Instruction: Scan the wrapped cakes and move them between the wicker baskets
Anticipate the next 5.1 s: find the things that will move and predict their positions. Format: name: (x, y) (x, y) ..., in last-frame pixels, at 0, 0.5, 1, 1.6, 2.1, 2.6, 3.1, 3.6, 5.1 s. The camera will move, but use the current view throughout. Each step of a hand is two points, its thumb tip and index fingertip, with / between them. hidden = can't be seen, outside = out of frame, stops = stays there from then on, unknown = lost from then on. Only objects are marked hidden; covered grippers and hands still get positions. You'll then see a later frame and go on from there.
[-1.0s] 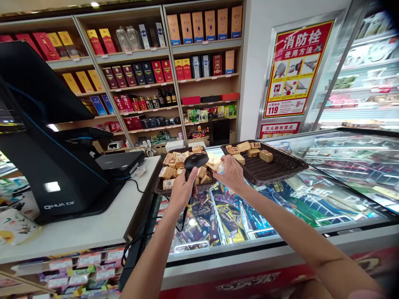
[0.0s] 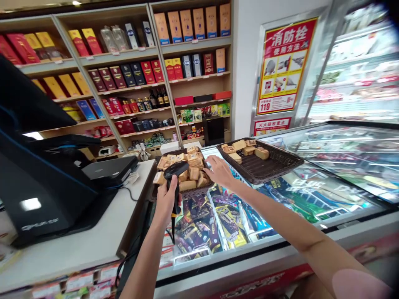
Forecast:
black handheld barcode scanner: (175, 176) (206, 166) (198, 168) (187, 173) (166, 177) (150, 177) (173, 163) (192, 164) (163, 171)
wrapped tan cake: (262, 153) (261, 150) (253, 148) (209, 165) (196, 169) (179, 150) hidden hidden hidden
wrapped tan cake: hidden hidden hidden hidden hidden hidden hidden (237, 153) (200, 147)
left hand: (178, 175)/(180, 186) (210, 166)/(208, 177) (201, 168)/(200, 178) (189, 174)/(191, 185) (167, 177)/(173, 188) (150, 176)/(157, 185) (174, 163)/(178, 173) (195, 165)/(195, 175) (166, 172)/(170, 180)
right hand: (206, 168)/(205, 162) (257, 151)/(261, 148) (253, 155)/(257, 147) (216, 172)/(215, 165) (202, 175)/(202, 167) (181, 154)/(185, 148) (216, 144)/(217, 141) (230, 152)/(235, 149) (198, 148)/(200, 147)

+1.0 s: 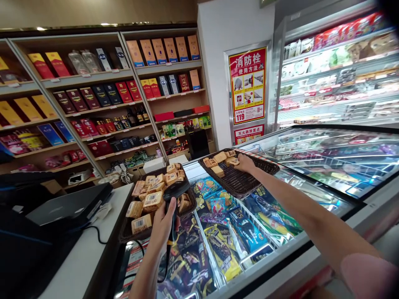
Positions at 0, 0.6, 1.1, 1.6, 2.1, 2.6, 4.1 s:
black handheld barcode scanner: (174, 196) (159, 207) (132, 218) (113, 219) (144, 195) (168, 193) (132, 206)
wrapped tan cake: (233, 161) (187, 190) (173, 197) (156, 174) hidden hidden hidden
wrapped tan cake: hidden hidden hidden hidden hidden (219, 167) (180, 167)
left hand: (176, 197)/(179, 207) (160, 209)/(165, 220) (132, 219)/(143, 228) (111, 220)/(125, 226) (144, 196)/(152, 204) (169, 194)/(173, 203) (135, 208)/(143, 215)
right hand: (234, 168)/(237, 159) (196, 195)/(195, 188) (182, 201)/(180, 192) (159, 177)/(164, 170) (197, 161)/(198, 158) (212, 167)/(217, 164) (178, 169)/(180, 167)

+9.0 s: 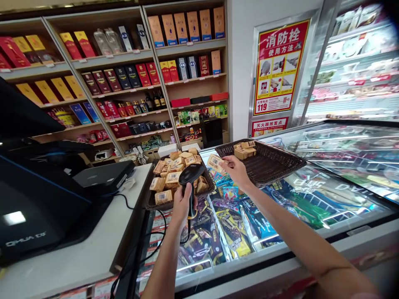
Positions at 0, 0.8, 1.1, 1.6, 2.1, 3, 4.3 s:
black handheld barcode scanner: (191, 179) (199, 183) (195, 166) (185, 159) (175, 158) (163, 156) (176, 157)
wrapped tan cake: (216, 164) (217, 172) (217, 172) (208, 154) (204, 154) hidden hidden
left hand: (190, 183)/(193, 191) (201, 187)/(201, 195) (196, 168)/(197, 177) (185, 160)/(185, 170) (175, 156)/(177, 167) (165, 153)/(168, 164) (178, 157)/(181, 168)
right hand: (221, 162)/(222, 160) (220, 172)/(222, 170) (221, 171)/(224, 169) (211, 152)/(214, 153) (208, 151)/(211, 152) (199, 150)/(200, 149) (226, 150)/(231, 141)

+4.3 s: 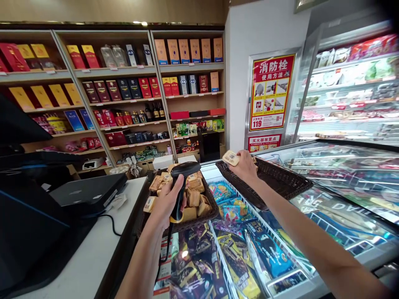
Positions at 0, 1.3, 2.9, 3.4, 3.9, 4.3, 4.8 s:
black handheld barcode scanner: (182, 175) (183, 173) hidden (209, 177) (145, 191) (142, 194) (190, 178)
wrapped tan cake: (231, 158) (189, 178) hidden hidden hidden hidden hidden
wrapped tan cake: hidden hidden (233, 160) (224, 165) (183, 176) (161, 186) hidden
right hand: (231, 166)/(236, 157) (186, 174)/(190, 167) (228, 169)/(239, 151) (218, 174)/(229, 157) (183, 186)/(187, 171) (162, 191)/(162, 181) (220, 160)/(221, 155)

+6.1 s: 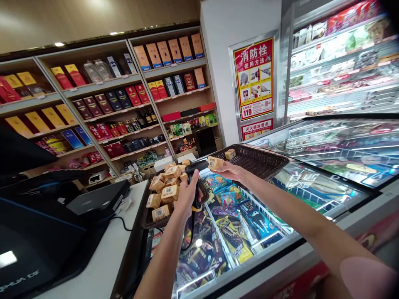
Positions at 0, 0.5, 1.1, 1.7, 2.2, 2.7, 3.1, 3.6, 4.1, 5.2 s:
black handheld barcode scanner: (195, 173) (193, 180) (135, 196) (152, 187) (172, 181) (175, 188) (178, 194) (184, 195) (193, 199) (156, 208)
wrapped tan cake: (216, 164) (214, 172) (184, 159) hidden hidden hidden hidden hidden hidden hidden
wrapped tan cake: (230, 154) (230, 154) (230, 154) (230, 154) (231, 153) (235, 163) (232, 165) (225, 171) (215, 185) (191, 181)
left hand: (199, 170)/(198, 182) (199, 178)/(198, 189) (138, 192)/(141, 203) (155, 186)/(156, 196) (175, 180)/(175, 190) (179, 187)/(179, 196) (181, 193)/(182, 203) (187, 193)/(187, 204) (198, 201)/(197, 205) (155, 205)/(159, 217)
right hand: (217, 171)/(211, 161) (217, 178)/(210, 168) (180, 161)/(189, 153) (198, 155)/(198, 150) (226, 159)/(228, 153) (233, 160)/(236, 156) (234, 167)/(233, 163) (223, 175)/(225, 163) (224, 198)/(211, 174) (189, 190)/(188, 175)

